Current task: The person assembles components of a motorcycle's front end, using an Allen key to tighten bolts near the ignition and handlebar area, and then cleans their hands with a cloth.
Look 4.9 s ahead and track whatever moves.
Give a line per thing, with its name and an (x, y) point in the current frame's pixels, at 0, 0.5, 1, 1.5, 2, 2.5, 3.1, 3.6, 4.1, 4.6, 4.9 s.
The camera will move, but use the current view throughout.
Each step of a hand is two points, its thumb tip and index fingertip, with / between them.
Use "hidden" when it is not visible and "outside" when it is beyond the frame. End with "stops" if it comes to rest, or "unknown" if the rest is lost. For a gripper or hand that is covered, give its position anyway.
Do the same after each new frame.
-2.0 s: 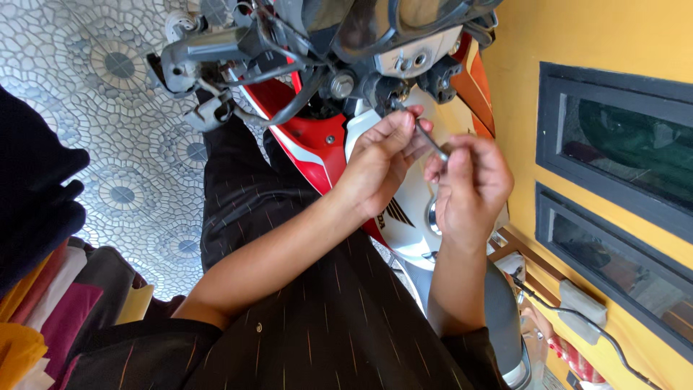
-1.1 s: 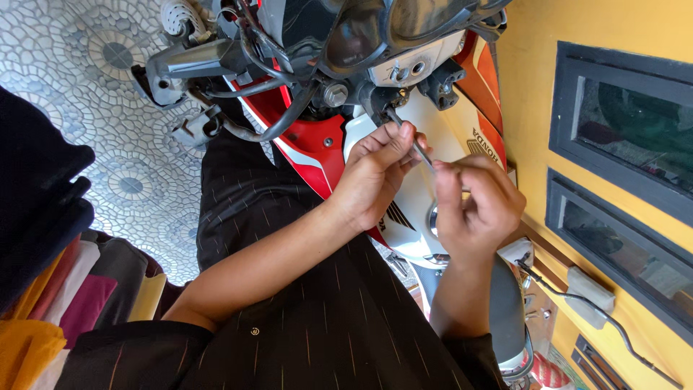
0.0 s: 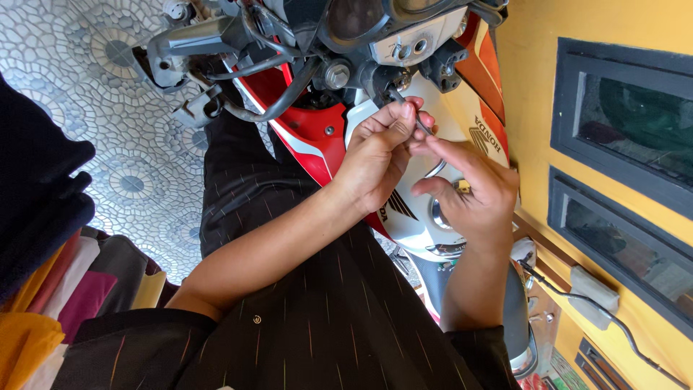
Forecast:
metal L-shaped Allen key: (423, 129) (432, 133) (433, 142) (436, 135) (439, 140) (429, 147) (427, 143) (425, 147) (428, 149) (426, 134) (429, 144)
left hand: (406, 107)/(421, 106) (418, 117)/(434, 116) (421, 130)/(435, 131) (414, 121)/(434, 118) (417, 118)/(430, 122) (414, 122)/(428, 122) (408, 120)/(418, 113) (412, 124)/(419, 111) (410, 115)/(413, 122) (409, 124)/(418, 111) (408, 119)/(412, 113)
right hand: (416, 175)/(435, 141) (436, 156)/(447, 152) (438, 167)/(450, 162) (469, 148)/(449, 153) (450, 158)/(462, 153) (421, 182)/(452, 165) (439, 169)/(445, 152) (423, 206)/(427, 166) (450, 181)/(458, 165) (444, 158)/(432, 179) (436, 185)/(449, 171)

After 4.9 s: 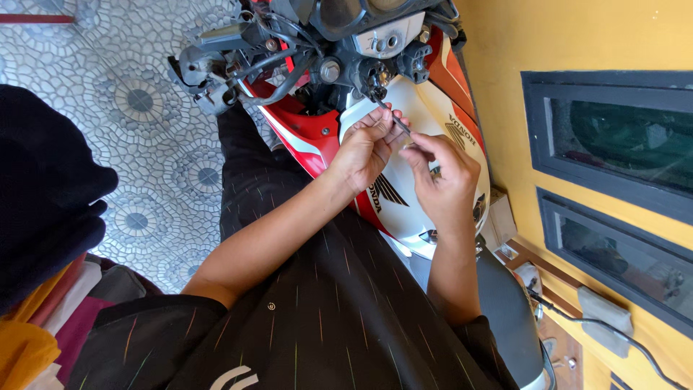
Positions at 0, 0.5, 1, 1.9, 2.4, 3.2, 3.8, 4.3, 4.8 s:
metal L-shaped Allen key: (402, 126) (407, 121) (407, 117) (410, 127) (410, 130) (401, 135) (404, 120) (413, 133) (415, 131)
left hand: (385, 115)/(389, 109) (388, 112)/(393, 105) (367, 123)/(367, 121) (391, 129)/(405, 116) (397, 130)/(398, 119) (385, 137)/(402, 122) (386, 125)/(375, 113) (398, 133)/(409, 117) (391, 130)/(411, 118)
right hand: (405, 147)/(415, 135) (429, 133)/(426, 128) (433, 136)/(429, 124) (421, 136)/(434, 119) (425, 132)/(414, 158) (406, 142)/(416, 129) (425, 125)/(415, 158) (406, 148)/(427, 142) (421, 134)/(438, 129)

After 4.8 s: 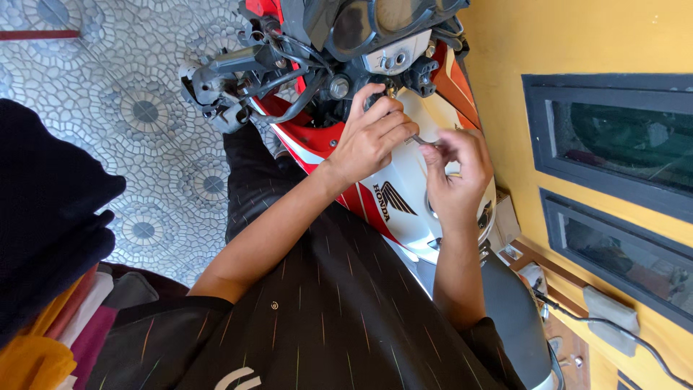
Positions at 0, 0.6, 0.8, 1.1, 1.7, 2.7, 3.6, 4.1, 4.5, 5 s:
metal L-shaped Allen key: (418, 140) (408, 141) (409, 141) (411, 141) (417, 129) (411, 128) (405, 121) (403, 118) stops
left hand: (394, 138)/(413, 126) (390, 141)/(408, 127) (389, 142)/(407, 129) (393, 141)/(413, 125) (403, 132)/(414, 119) (372, 130)/(368, 121) (382, 132)/(378, 119) (326, 115)/(333, 103) (315, 110)/(326, 99) (271, 99)/(323, 91)
right hand: (424, 143)/(440, 137) (406, 159)/(429, 151) (414, 148)/(423, 157) (431, 144)/(421, 163) (429, 134)/(416, 162) (427, 136)/(436, 137) (428, 143)/(422, 129) (421, 124)/(417, 129) (423, 126)/(424, 113) (415, 119)/(426, 127)

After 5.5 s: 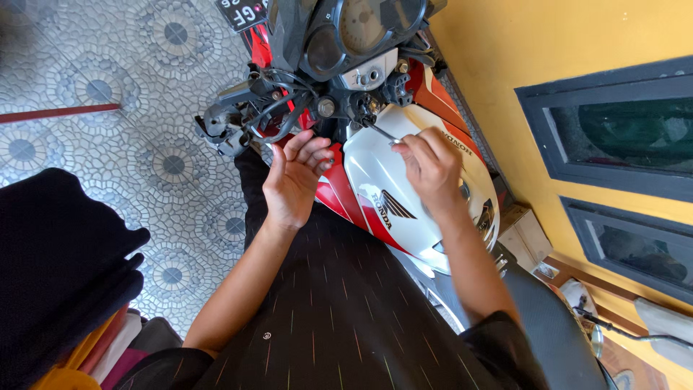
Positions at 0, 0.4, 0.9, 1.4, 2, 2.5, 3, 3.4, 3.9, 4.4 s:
metal L-shaped Allen key: (386, 133) (383, 128) (377, 128) (374, 134) (388, 142) (392, 120) (383, 122) (372, 120) (384, 125) (389, 139)
left hand: (271, 146)/(309, 133) (273, 149)/(307, 136) (276, 148)/(307, 137) (291, 144)/(315, 130) (314, 143)/(322, 131) (335, 153)/(334, 141) (324, 150)/(323, 137) (328, 150)/(326, 138) (349, 149)/(350, 136) (386, 140)/(390, 134)
right hand: (388, 140)/(400, 142) (387, 139)/(411, 148) (382, 138)/(402, 150) (379, 141)/(396, 159) (391, 154)/(410, 167) (401, 129)/(416, 141) (382, 133)/(404, 138) (377, 130)/(398, 131) (399, 129)/(388, 155) (385, 143)/(382, 155)

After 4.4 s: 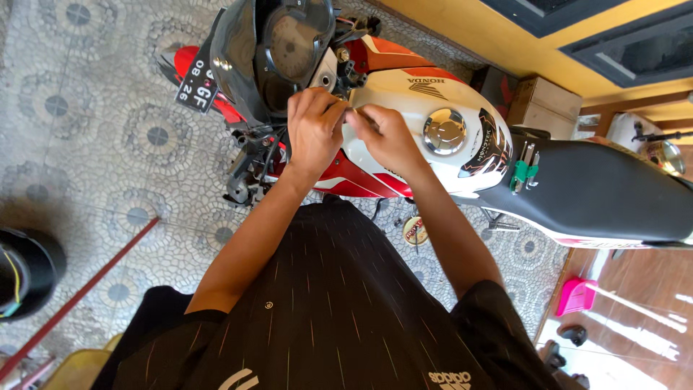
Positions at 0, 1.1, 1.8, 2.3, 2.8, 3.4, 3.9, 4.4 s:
left hand: (347, 113)/(346, 106) (337, 117)/(344, 112) (329, 117)/(343, 109) (330, 119)/(339, 117) (329, 120)/(340, 114) (325, 119)/(343, 109) (323, 121)/(343, 109) (340, 119)/(349, 113)
right hand: (347, 116)/(354, 128) (344, 132)/(360, 123) (352, 88)/(358, 109) (352, 127)/(352, 97) (355, 117)/(367, 117) (344, 119)/(352, 111) (349, 113)/(354, 115) (358, 118)/(371, 97)

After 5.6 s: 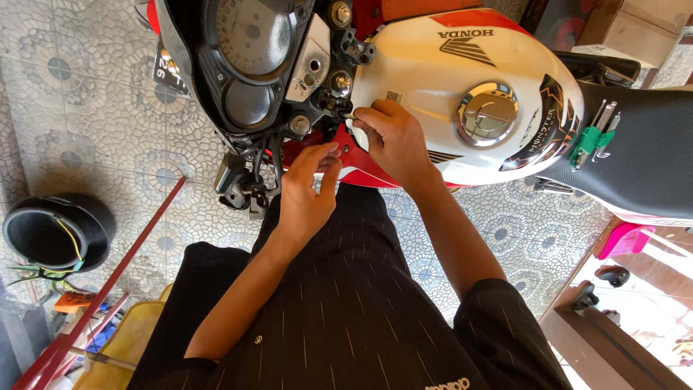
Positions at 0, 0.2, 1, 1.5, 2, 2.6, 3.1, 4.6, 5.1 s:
left hand: (338, 164)/(335, 145) (342, 139)/(340, 118) (395, 63)/(402, 29) (413, 53)/(416, 18) (416, 59)/(418, 23) (420, 67)/(424, 32) (403, 32)/outside (433, 83)/(446, 46) (421, 80)/(435, 46)
right hand: (357, 123)/(358, 116) (356, 125)/(355, 118) (356, 126)/(368, 119) (370, 129)/(368, 131) (365, 124)/(355, 127) (360, 123)/(363, 141) (363, 118)/(358, 140) (350, 128)/(344, 143) (349, 128)/(337, 145)

